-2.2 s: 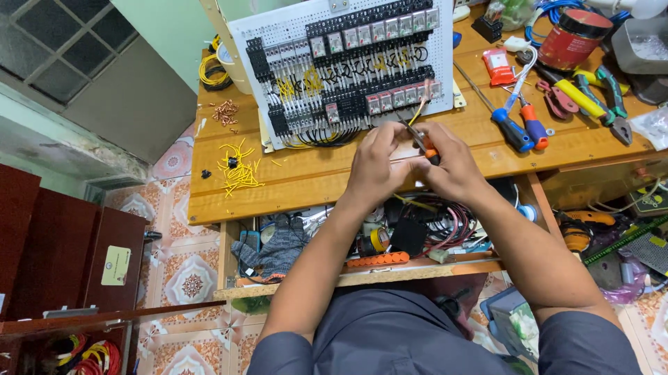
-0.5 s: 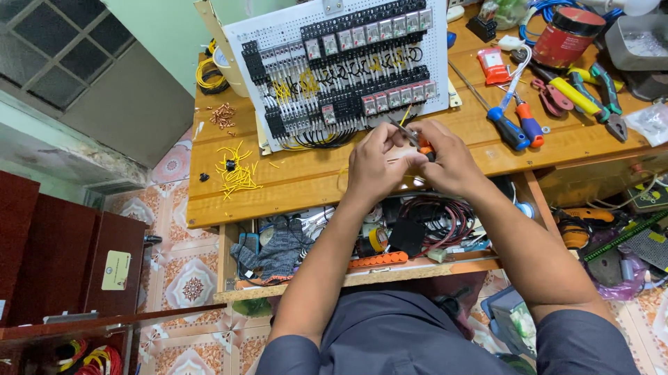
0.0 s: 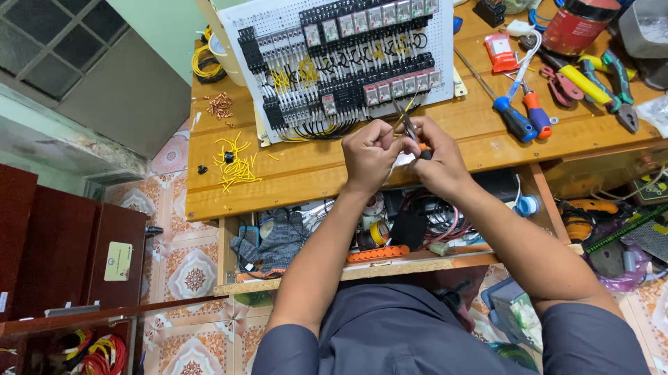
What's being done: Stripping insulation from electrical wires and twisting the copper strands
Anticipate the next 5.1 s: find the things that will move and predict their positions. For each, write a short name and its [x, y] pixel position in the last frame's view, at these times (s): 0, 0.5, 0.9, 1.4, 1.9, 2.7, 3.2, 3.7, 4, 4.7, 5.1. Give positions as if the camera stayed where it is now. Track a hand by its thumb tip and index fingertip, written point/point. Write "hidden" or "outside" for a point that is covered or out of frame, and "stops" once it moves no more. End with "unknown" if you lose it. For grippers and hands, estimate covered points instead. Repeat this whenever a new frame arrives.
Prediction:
orange-handled wire snips: [417, 143] [427, 143] [385, 175] [389, 178] [348, 161] [194, 165] [189, 171] [190, 169] [190, 168] [427, 142] [443, 137]
yellow wire with stripped copper ends: [395, 131] [337, 118] [337, 136] [319, 128] [249, 181] [172, 198] [180, 199] [182, 199] [183, 198] [262, 166] [324, 123]
short piece of yellow insulation: [408, 106] [416, 105] [369, 162] [370, 171] [345, 137] [239, 161] hidden hidden hidden hidden hidden
left hand: [414, 135]/[388, 149] [364, 122]/[356, 98] [369, 146]/[357, 108] [350, 128]/[328, 103] [262, 177]/[249, 141] [180, 201]/[178, 166] [188, 192]/[188, 166] [186, 180]/[184, 163] [185, 181]/[183, 163] [285, 159]/[275, 130] [353, 124]/[340, 101]
right hand: [410, 164]/[400, 127] [426, 163]/[408, 132] [401, 188]/[376, 170] [405, 194]/[379, 178] [382, 178]/[368, 168] [288, 164]/[276, 165] [275, 156]/[280, 160] [244, 171]/[229, 157] [259, 165]/[238, 153] [430, 158]/[432, 127] [435, 157]/[438, 125]

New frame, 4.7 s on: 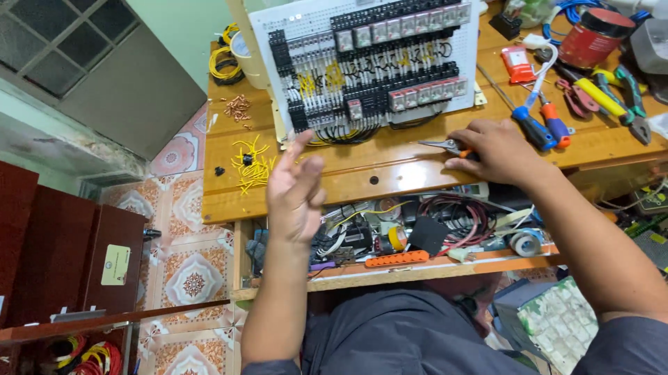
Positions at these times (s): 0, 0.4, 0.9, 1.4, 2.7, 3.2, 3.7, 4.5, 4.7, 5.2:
orange-handled wire snips: [461, 149] [477, 145] [527, 133] stops
yellow wire with stripped copper ends: [294, 169] [355, 128] [354, 123] [386, 143] [399, 163] [399, 162] [398, 161] [397, 162] [397, 164] [394, 158]
left hand: [320, 163]/[306, 134] [385, 130]/[370, 108] [392, 129]/[365, 102] [352, 130]/[381, 104] [394, 163]/[398, 165] [397, 166]/[397, 162] [396, 166]/[399, 161] [393, 164]/[396, 160] [399, 171]/[400, 160] [391, 166]/[390, 157]
right hand: [449, 165]/[451, 135] [454, 164]/[457, 133] [403, 152]/[397, 149] [403, 157]/[403, 156] [417, 143]/[418, 147] [416, 151]/[422, 154] [416, 152]/[415, 148] [403, 154]/[409, 154] [402, 157]/[408, 157] [407, 144]/[406, 143]

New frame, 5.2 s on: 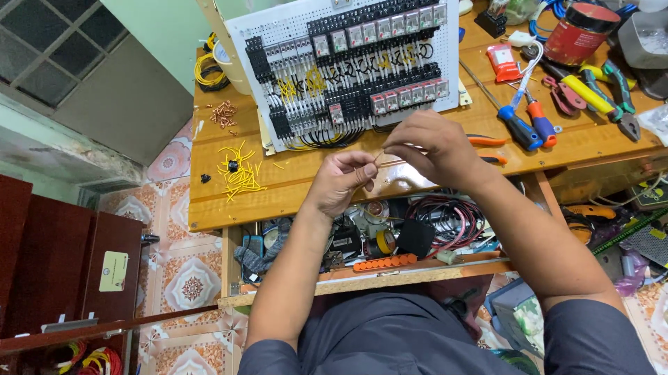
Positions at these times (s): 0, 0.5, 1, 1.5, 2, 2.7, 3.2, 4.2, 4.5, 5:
left hand: [374, 169]/[374, 160] [374, 153]/[370, 147] [375, 156]/[370, 150] [383, 182]/[380, 173] [382, 182]/[378, 165] [387, 180]/[389, 175] [384, 170]/[385, 167] [372, 159]/[373, 158] [377, 168]/[378, 164] [365, 153]/[364, 151]
right hand: [385, 149]/[384, 148] [375, 154]/[370, 154] [381, 159]/[381, 159] [383, 175]/[381, 171] [385, 178]/[383, 173] [390, 173]/[395, 172] [389, 172]/[393, 174] [387, 159]/[385, 156] [389, 153]/[388, 154] [382, 160]/[382, 161]

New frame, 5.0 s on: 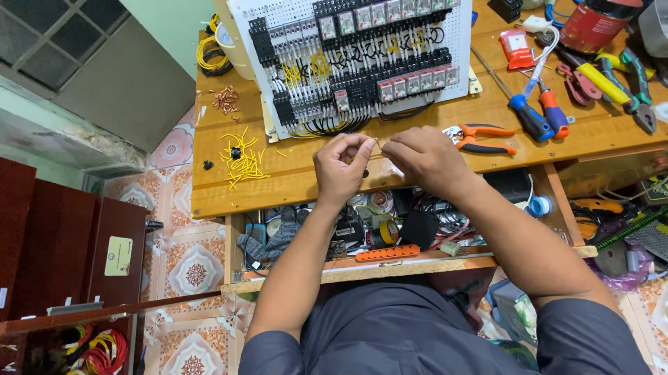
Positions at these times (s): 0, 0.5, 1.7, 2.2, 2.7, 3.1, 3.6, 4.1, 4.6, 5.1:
yellow wire with stripped copper ends: [376, 145] [382, 150] [382, 147] [384, 149] [378, 146] [381, 146] [379, 143] [377, 149] [388, 152] [379, 147]
left hand: [370, 141]/[370, 139] [380, 151]/[383, 146] [378, 147]/[379, 141] [385, 154]/[388, 149] [375, 144]/[376, 142] [377, 144]/[378, 143] [373, 141]/[375, 140] [376, 153]/[376, 152] [386, 158]/[390, 155] [377, 145]/[378, 145]
right hand: [388, 148]/[388, 150] [391, 150]/[386, 149] [390, 139]/[390, 139] [391, 138]/[390, 134] [386, 147]/[387, 145] [386, 142]/[383, 145] [387, 140]/[390, 141] [382, 147]/[380, 146] [393, 149]/[400, 158] [382, 144]/[381, 143]

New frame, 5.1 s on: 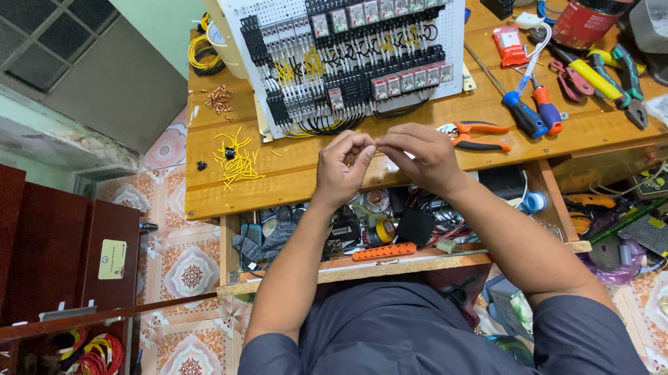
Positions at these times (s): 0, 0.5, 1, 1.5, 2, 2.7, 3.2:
orange-handled wire snips: [467, 134] [467, 134] [467, 134] [449, 139] [389, 143] [362, 144] [369, 144]
yellow wire with stripped copper ends: [375, 147] [380, 146] [359, 137] [348, 128] [342, 127] [342, 132] [347, 135]
left hand: [373, 145]/[374, 145] [379, 148]/[379, 145] [363, 138]/[364, 130] [350, 134]/[350, 124] [342, 130]/[340, 121] [344, 132]/[342, 126] [351, 135]/[349, 130]
right hand: [378, 144]/[377, 142] [384, 150]/[384, 154] [401, 127]/[402, 107] [453, 149]/[450, 121] [394, 156]/[385, 137] [378, 152]/[363, 128] [384, 155]/[367, 126]

